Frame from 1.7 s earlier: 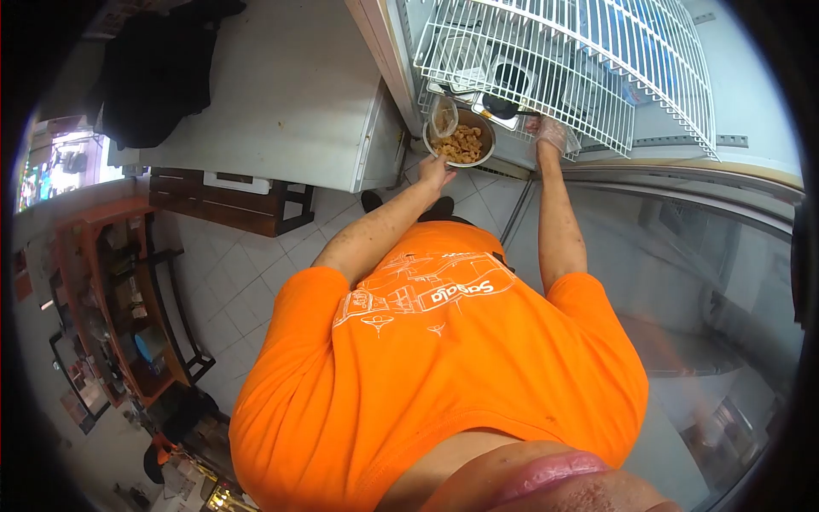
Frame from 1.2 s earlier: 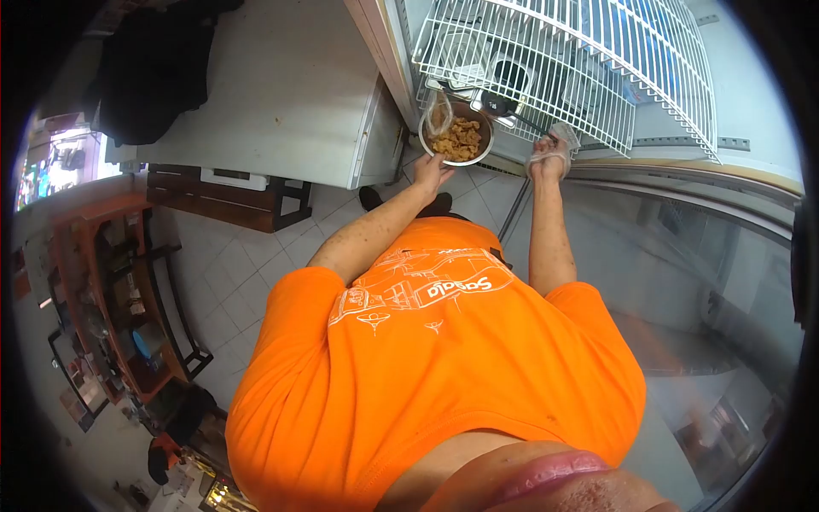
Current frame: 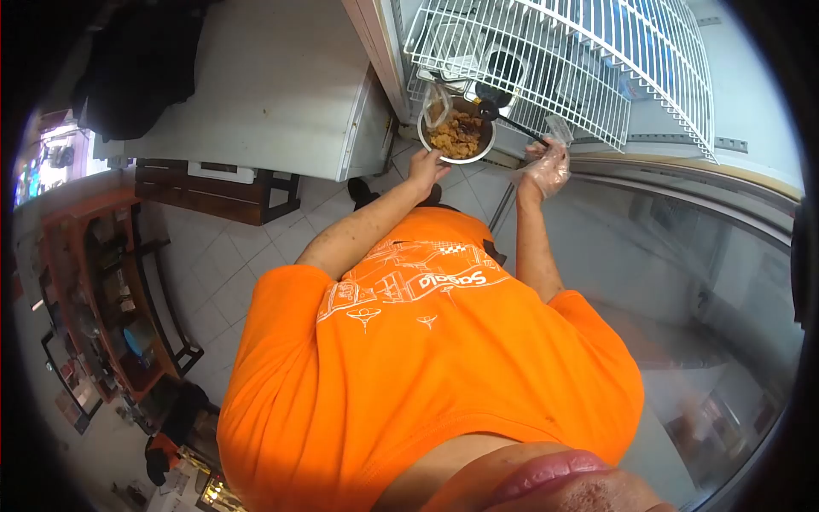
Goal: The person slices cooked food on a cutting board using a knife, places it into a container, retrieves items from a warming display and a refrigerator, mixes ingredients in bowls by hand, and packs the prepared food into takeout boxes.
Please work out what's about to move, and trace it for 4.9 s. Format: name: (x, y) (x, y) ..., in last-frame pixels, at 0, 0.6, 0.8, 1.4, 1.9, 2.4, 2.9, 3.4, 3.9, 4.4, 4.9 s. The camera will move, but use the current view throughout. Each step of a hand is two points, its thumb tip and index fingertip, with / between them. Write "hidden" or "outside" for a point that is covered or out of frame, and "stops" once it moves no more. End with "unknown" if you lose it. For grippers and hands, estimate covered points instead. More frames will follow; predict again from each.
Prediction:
steel mixing bowl: (457, 131) (458, 128) (458, 127) (459, 127) (458, 128) (456, 127) (443, 136) (320, 206) (256, 234) (265, 245) (277, 219)
black sauce ladle: (507, 122) (511, 101) (511, 106) (492, 138) (501, 132) hidden hidden hidden hidden hidden hidden
fried chicken pieces: (456, 136) (457, 133) (457, 133) (458, 135) (457, 134) (456, 133) (441, 143) (320, 214) (260, 238) (270, 247) (283, 220)
left hand: (440, 152)/(443, 149) (441, 147)/(445, 145) (441, 147)/(445, 145) (441, 147)/(444, 144) (440, 146)/(443, 143) (440, 147)/(442, 142) (423, 157)/(426, 153) (299, 232)/(302, 233) (260, 265)/(264, 265) (277, 270)/(281, 269) (283, 246)/(286, 244)
right hand: (560, 146)/(545, 140) (548, 111)/(542, 108) (552, 131)/(544, 127) (513, 162)/(511, 158) (541, 157)/(531, 153) (559, 162)/(547, 154) (503, 212)/(494, 216) (463, 295)/(467, 295) (462, 74)/(473, 74) (466, 64)/(481, 57) (498, 83)/(509, 79)

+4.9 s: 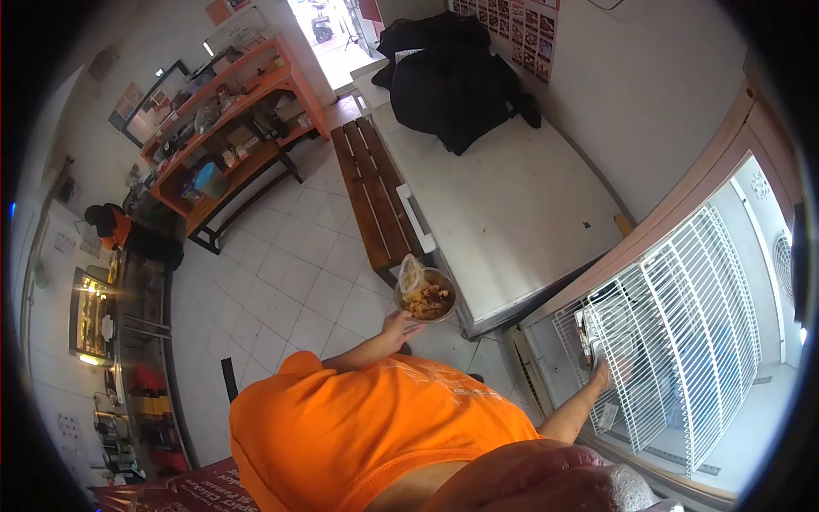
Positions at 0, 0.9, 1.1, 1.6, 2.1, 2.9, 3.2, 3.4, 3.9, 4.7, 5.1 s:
steel mixing bowl: (426, 296) (356, 264) (324, 260) (246, 279) (159, 367) (145, 383) (137, 393) (131, 393) (120, 375) (119, 413) (114, 417)
fried chicken pieces: (427, 301) (355, 270) (324, 265) (248, 282) (162, 368) (141, 388) (136, 393) (133, 396) (127, 405) (121, 414) (119, 416)
glass refrigerator door: hidden (547, 507) (538, 506) (559, 362) hidden hidden hidden hidden hidden hidden hidden
left hand: (409, 312)/(409, 314) (338, 277)/(340, 278) (310, 276)/(312, 277) (243, 300)/(246, 300) (166, 377)/(168, 376) (150, 385)/(153, 387) (140, 392)/(143, 393) (133, 393)/(135, 394) (122, 380)/(124, 379) (120, 414)/(122, 414) (109, 412)/(111, 414)
right hand: (605, 359)/(613, 362) (435, 400)/(438, 407) (421, 394)/(423, 402) (396, 314)/(403, 322) (192, 302)/(196, 304) (137, 389)/(134, 390) (125, 388)/(131, 391) (115, 387)/(122, 394) (112, 369)/(116, 370) (108, 408)/(109, 410) (110, 413)/(112, 415)

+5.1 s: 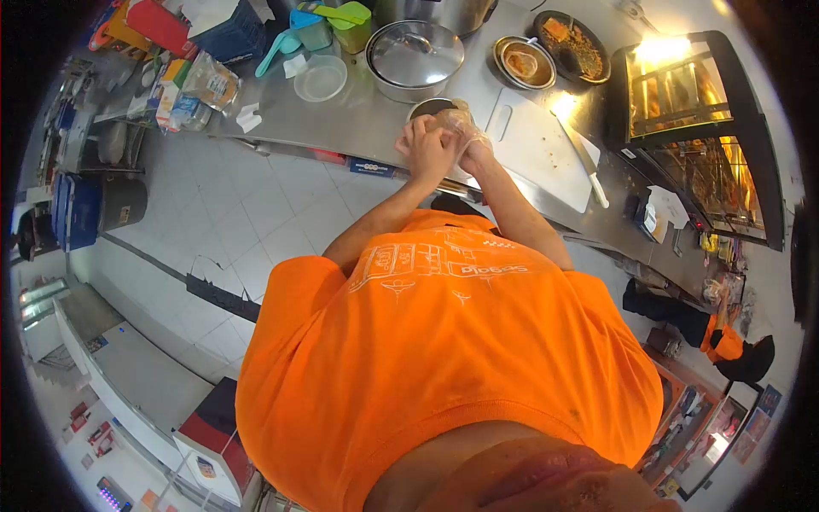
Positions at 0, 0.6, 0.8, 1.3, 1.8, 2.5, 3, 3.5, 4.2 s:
steel mixing bowl: (436, 125) (436, 125) (436, 125) (436, 125) (436, 125) (439, 128) (443, 130) (466, 127) (466, 127)
fried chicken pieces: (434, 151) (426, 130) (424, 123) (427, 130) (423, 132) (434, 132) (437, 134) (452, 131) (455, 126)
left hand: (459, 141)/(447, 140) (450, 150)/(446, 148) (457, 158)/(454, 154) (419, 164)/(412, 155) (403, 169)/(402, 168) (421, 148)/(408, 135) (423, 145)/(411, 132) (416, 108)/(411, 105) (435, 122)/(433, 119)
right hand: (456, 119)/(448, 114) (467, 92)/(443, 101) (461, 98)/(439, 104) (428, 133)/(432, 115) (431, 134)/(428, 124) (440, 139)/(433, 123) (438, 134)/(431, 124) (451, 130)/(447, 117) (462, 132)/(453, 116)

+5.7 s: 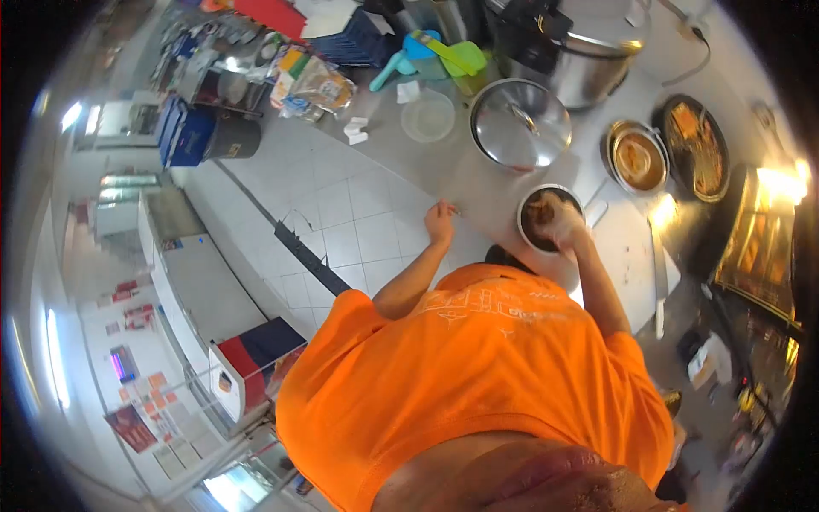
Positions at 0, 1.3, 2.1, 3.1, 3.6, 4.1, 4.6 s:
white, red and green takeout box: hidden (291, 75) (283, 81) (261, 55) (425, 140) (461, 170) (442, 177)
fried chicken pieces: (543, 220) hidden hidden hidden (537, 201) stops
left hand: (452, 202)/(447, 203) (292, 92)/(277, 71) (274, 77)/(279, 79) (249, 69)/(256, 63) (408, 140)/(411, 139) (451, 179)/(448, 173) (432, 187)/(438, 181)
right hand: (551, 228)/(546, 207) (547, 211)/(548, 199) (529, 193)/(535, 189) (540, 201)/(543, 195) (533, 200)/(545, 189) (539, 209)/(552, 195) (542, 213)/(546, 188)

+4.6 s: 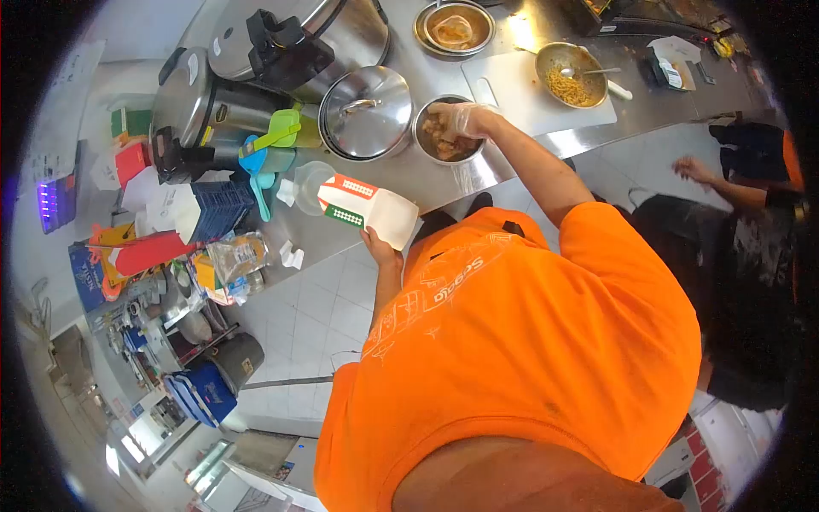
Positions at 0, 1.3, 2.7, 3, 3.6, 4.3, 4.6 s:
white, red and green takeout box: (369, 210) (393, 198) (398, 195) (397, 198) (393, 207) stops
left hand: (370, 224)/(370, 216) (389, 211)/(394, 205) (394, 208)/(399, 203) (394, 210)/(398, 205) (390, 219)/(395, 214) stops
right hand: (451, 140)/(432, 123) (447, 131)/(430, 121) (434, 146)/(430, 136) (434, 148)/(430, 129) (437, 145)/(428, 131) (441, 148)/(431, 135) (443, 150)/(433, 136)

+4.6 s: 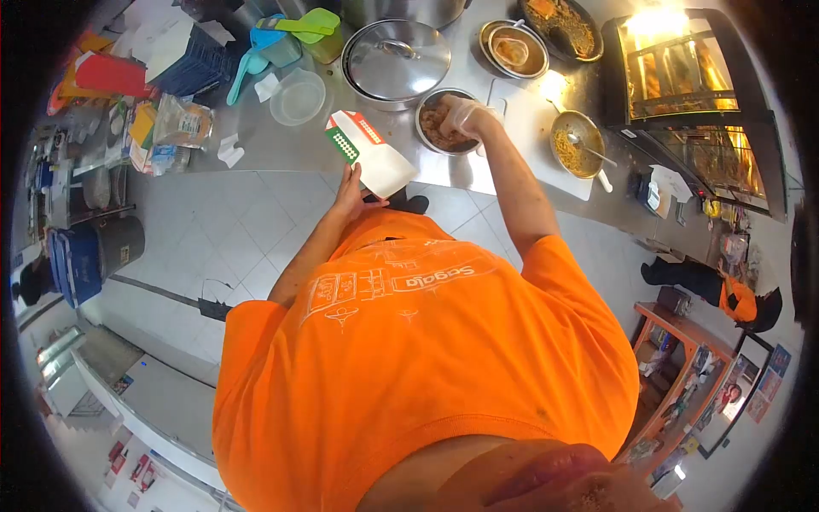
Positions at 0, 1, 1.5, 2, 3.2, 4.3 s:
white, red and green takeout box: (371, 154) (373, 139) (356, 139) (368, 145) (356, 156) (643, 187)
fried chicken pieces: (443, 125) (440, 120) (358, 160) (383, 162) (379, 176) (639, 201)
left hand: (360, 163)/(363, 161) (373, 153)/(374, 143) (358, 157)/(373, 150) (357, 158)/(377, 153) (354, 177)/(369, 169) (638, 183)/(637, 186)
right hand: (443, 132)/(441, 116) (433, 121)/(436, 108) (364, 176)/(368, 149) (449, 120)/(444, 108) (384, 186)/(382, 176) (649, 344)/(648, 340)

